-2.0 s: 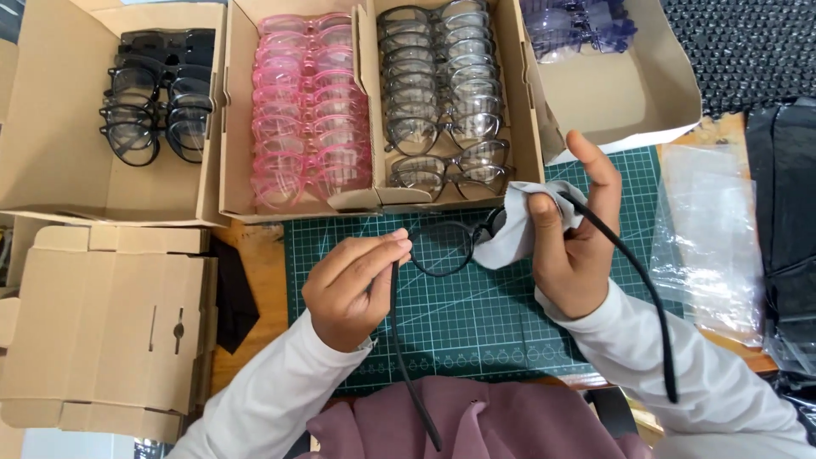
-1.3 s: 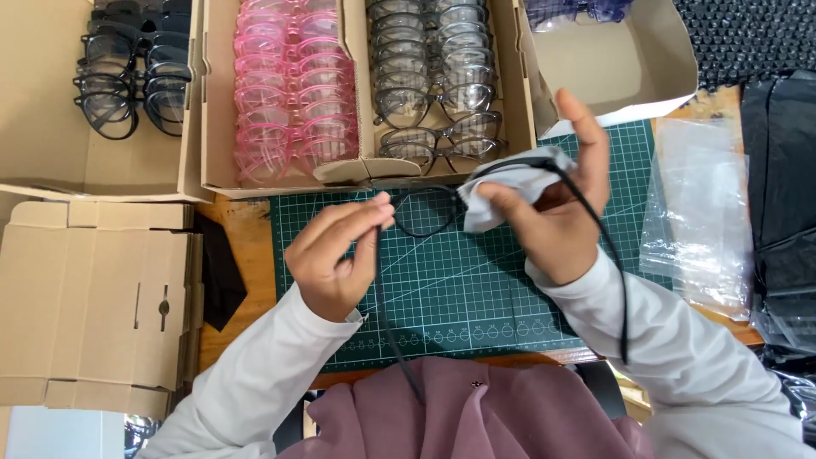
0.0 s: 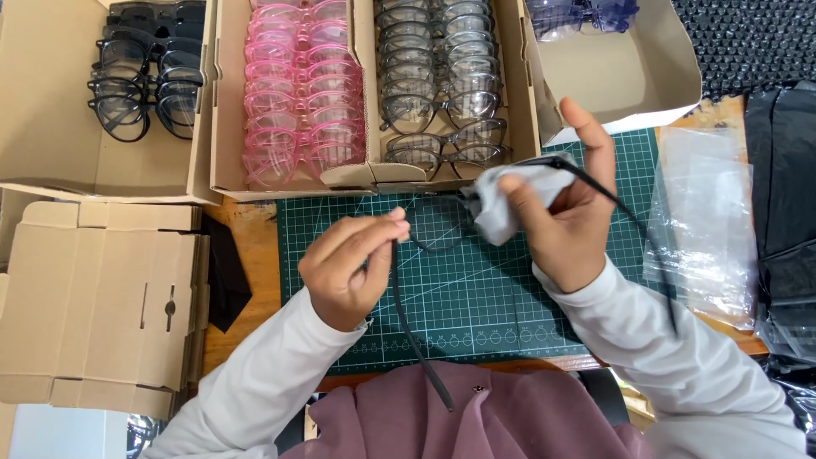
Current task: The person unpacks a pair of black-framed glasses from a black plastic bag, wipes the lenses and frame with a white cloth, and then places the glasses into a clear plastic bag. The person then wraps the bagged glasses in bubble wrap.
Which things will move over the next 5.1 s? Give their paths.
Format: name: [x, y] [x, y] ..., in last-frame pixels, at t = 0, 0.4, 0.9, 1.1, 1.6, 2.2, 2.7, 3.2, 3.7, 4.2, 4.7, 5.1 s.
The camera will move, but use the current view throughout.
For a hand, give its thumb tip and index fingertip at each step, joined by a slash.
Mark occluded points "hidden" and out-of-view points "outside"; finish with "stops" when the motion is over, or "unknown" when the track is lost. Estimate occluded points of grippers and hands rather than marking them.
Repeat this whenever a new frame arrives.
black-framed glasses: [467, 200] [466, 201] [470, 202] [478, 206] [475, 207] [469, 202] [460, 198] [458, 200] [479, 208] [477, 192] [440, 157] [473, 185]
white cleaning cloth: [516, 198] [513, 194] [515, 193] [516, 201] [515, 196] [506, 197] [497, 212] [494, 210] [512, 199] [483, 209] [465, 225] [460, 230]
left hand: [393, 223]/[405, 227] [385, 218]/[397, 225] [388, 222]/[400, 225] [394, 224]/[404, 228] [391, 225]/[404, 231] [390, 225]/[399, 227] [381, 224]/[390, 223] [385, 226]/[391, 226] [400, 233]/[409, 236] [410, 234]/[411, 236] [394, 220]/[394, 222] [430, 252]/[431, 254]
right hand: [507, 179]/[567, 113] [494, 192]/[565, 116] [500, 188]/[552, 122] [532, 173]/[553, 123] [527, 171]/[565, 116] [501, 177]/[549, 101] [487, 202]/[493, 123] [486, 205]/[483, 140] [511, 170]/[515, 144] [487, 198]/[478, 141] [483, 263]/[451, 167] [468, 241]/[465, 154]

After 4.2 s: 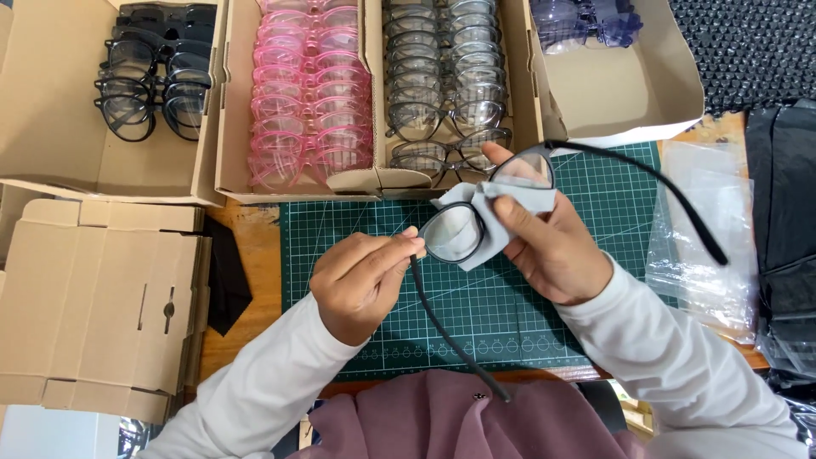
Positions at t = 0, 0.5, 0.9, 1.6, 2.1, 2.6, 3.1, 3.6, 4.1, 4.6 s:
black-framed glasses: [486, 200] [450, 165] [482, 193] [497, 206] [493, 212] [496, 212] [490, 207] [492, 208] [498, 214] [494, 201]
white cleaning cloth: [491, 217] [473, 233] [468, 238] [482, 236] [477, 243] [492, 231] [490, 232] [480, 238] [486, 243] [491, 241]
left hand: [417, 241]/[419, 242] [402, 227]/[403, 228] [437, 259]/[439, 261] [446, 270]/[450, 270] [449, 275]/[451, 275] [442, 264]/[445, 272] [450, 277]/[447, 280] [452, 278]/[447, 282] [450, 276]/[446, 282] [442, 277]/[446, 277]
right hand: [496, 207]/[487, 149] [490, 271]/[460, 174] [476, 249]/[474, 162] [468, 248]/[507, 160] [462, 258]/[502, 164] [483, 226]/[596, 156] [471, 246]/[575, 157] [464, 252]/[562, 152] [467, 258]/[575, 153] [478, 258]/[542, 128]

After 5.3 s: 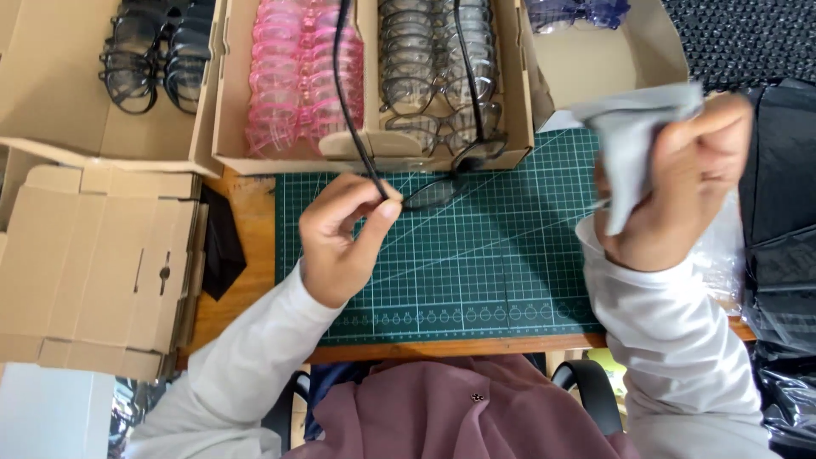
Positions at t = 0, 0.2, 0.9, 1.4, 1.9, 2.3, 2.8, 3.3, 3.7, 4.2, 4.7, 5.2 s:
black-framed glasses: [456, 172] [463, 197] [455, 211] [464, 224] [477, 227] [474, 231] [493, 234] [486, 231] [487, 228] [484, 228] [490, 235] [465, 212]
white cleaning cloth: [631, 138] [493, 206] [421, 269] [436, 268] [445, 274] [561, 214] [525, 161] [553, 144] [525, 158] [522, 160] [607, 118] [555, 168]
left hand: [392, 201]/[398, 203] [411, 222]/[421, 219] [422, 256]/[429, 265] [435, 276]/[436, 274] [435, 279]/[429, 285] [439, 270]/[439, 268] [441, 291]/[437, 279] [409, 263]/[421, 253] [409, 261]/[415, 252] [412, 260]/[416, 252] [424, 258]/[427, 262] [387, 241]/[384, 236]
right hand: [685, 120]/[681, 154] [535, 202]/[539, 212] [415, 262]/[423, 251] [448, 262]/[459, 246] [451, 273]/[460, 253] [567, 213]/[589, 189] [521, 150]/[539, 140] [566, 128]/[618, 128] [526, 152]/[597, 120] [521, 152]/[594, 114] [643, 99]/[791, 96] [569, 143]/[576, 138]

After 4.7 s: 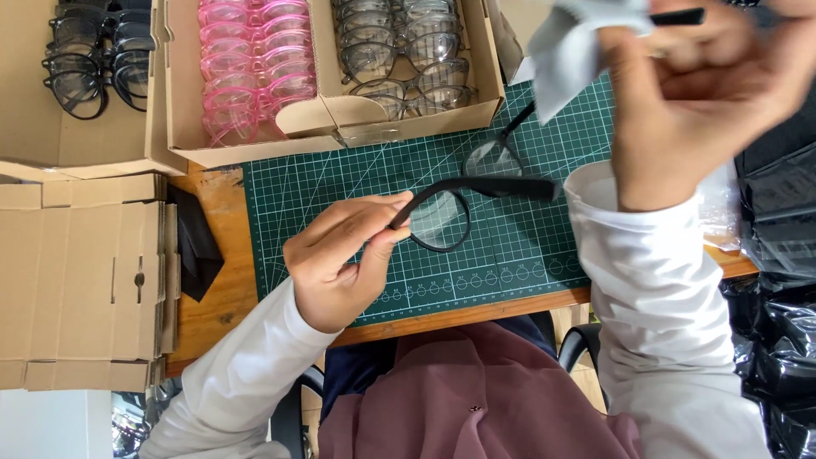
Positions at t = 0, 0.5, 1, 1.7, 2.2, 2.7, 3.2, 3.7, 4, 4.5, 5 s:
black-framed glasses: [464, 186] [431, 162] [440, 202] [447, 218] [429, 210] [533, 161] [449, 158] [476, 169] [479, 175] [484, 191] [484, 214]
white cleaning cloth: [574, 45] [527, 110] [584, 113] [506, 155] [410, 223] [557, 103] [501, 131] [509, 150] [508, 160] [532, 162] [543, 204]
left hand: [397, 219]/[399, 222] [353, 204]/[349, 199] [359, 230]/[362, 217] [391, 236]/[390, 231] [380, 243]/[372, 225] [416, 241]/[398, 195] [358, 210]/[371, 173] [352, 222]/[378, 199] [361, 224]/[386, 206] [356, 226]/[383, 203] [344, 216]/[377, 193]
right hand: [610, 19]/outside [538, 80]/[544, 73] [630, 45]/[630, 77] [529, 93]/[535, 112] [435, 267]/[434, 231] [602, 124]/[629, 94] [527, 141]/[561, 94] [513, 158]/[547, 97] [551, 133]/[544, 86] [597, 145]/[578, 140] [588, 213]/[588, 182]

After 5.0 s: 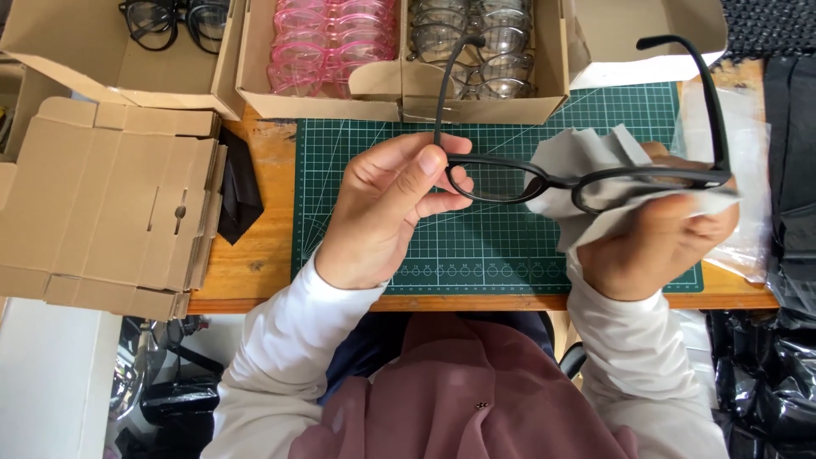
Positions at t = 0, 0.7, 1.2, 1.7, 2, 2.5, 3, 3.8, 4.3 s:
white cleaning cloth: [612, 185] [599, 162] [607, 164] [615, 162] [615, 163] [622, 164] [612, 168] [592, 178] [625, 179]
left hand: [434, 157]/[460, 146] [422, 157]/[448, 144] [437, 164]/[457, 159] [446, 166]/[466, 159] [436, 163]/[451, 166] [444, 164]/[460, 169] [455, 168]/[471, 164] [433, 161]/[449, 158] [438, 170]/[447, 178]
right hand: [663, 193]/[659, 171] [576, 204]/[674, 157] [605, 193]/[690, 156] [590, 198]/[709, 164] [607, 191]/[709, 162] [635, 184]/[728, 148] [604, 188]/[739, 129] [588, 192]/[761, 119] [628, 193]/[815, 126]

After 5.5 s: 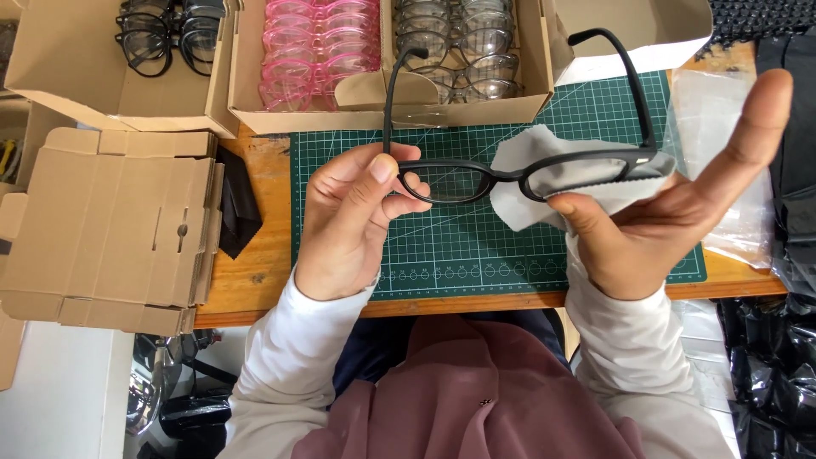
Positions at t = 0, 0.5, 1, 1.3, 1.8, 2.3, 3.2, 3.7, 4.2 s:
black-framed glasses: [507, 176] [502, 187] [507, 183] [495, 168] [567, 182] [615, 190] [489, 253] [493, 241] [502, 232]
white cleaning cloth: [574, 179] [728, 153] [688, 121] [417, 171] [563, 194] [672, 152] [525, 255] [534, 236] [546, 224]
left hand: [386, 167]/[407, 155] [380, 175]/[401, 168] [400, 177]/[418, 163] [394, 186]/[401, 194] [434, 206]/[429, 170] [481, 240]/[489, 201] [408, 219]/[409, 226] [421, 217]/[421, 224] [430, 219]/[430, 223]
right hand: [559, 197]/[774, 97] [806, 204]/[797, 183] [696, 286]/[687, 229] [445, 243]/[384, 182] [572, 179]/[621, 158] [713, 196]/[786, 135] [535, 262]/[626, 146] [552, 230]/[641, 128] [582, 220]/[629, 123]

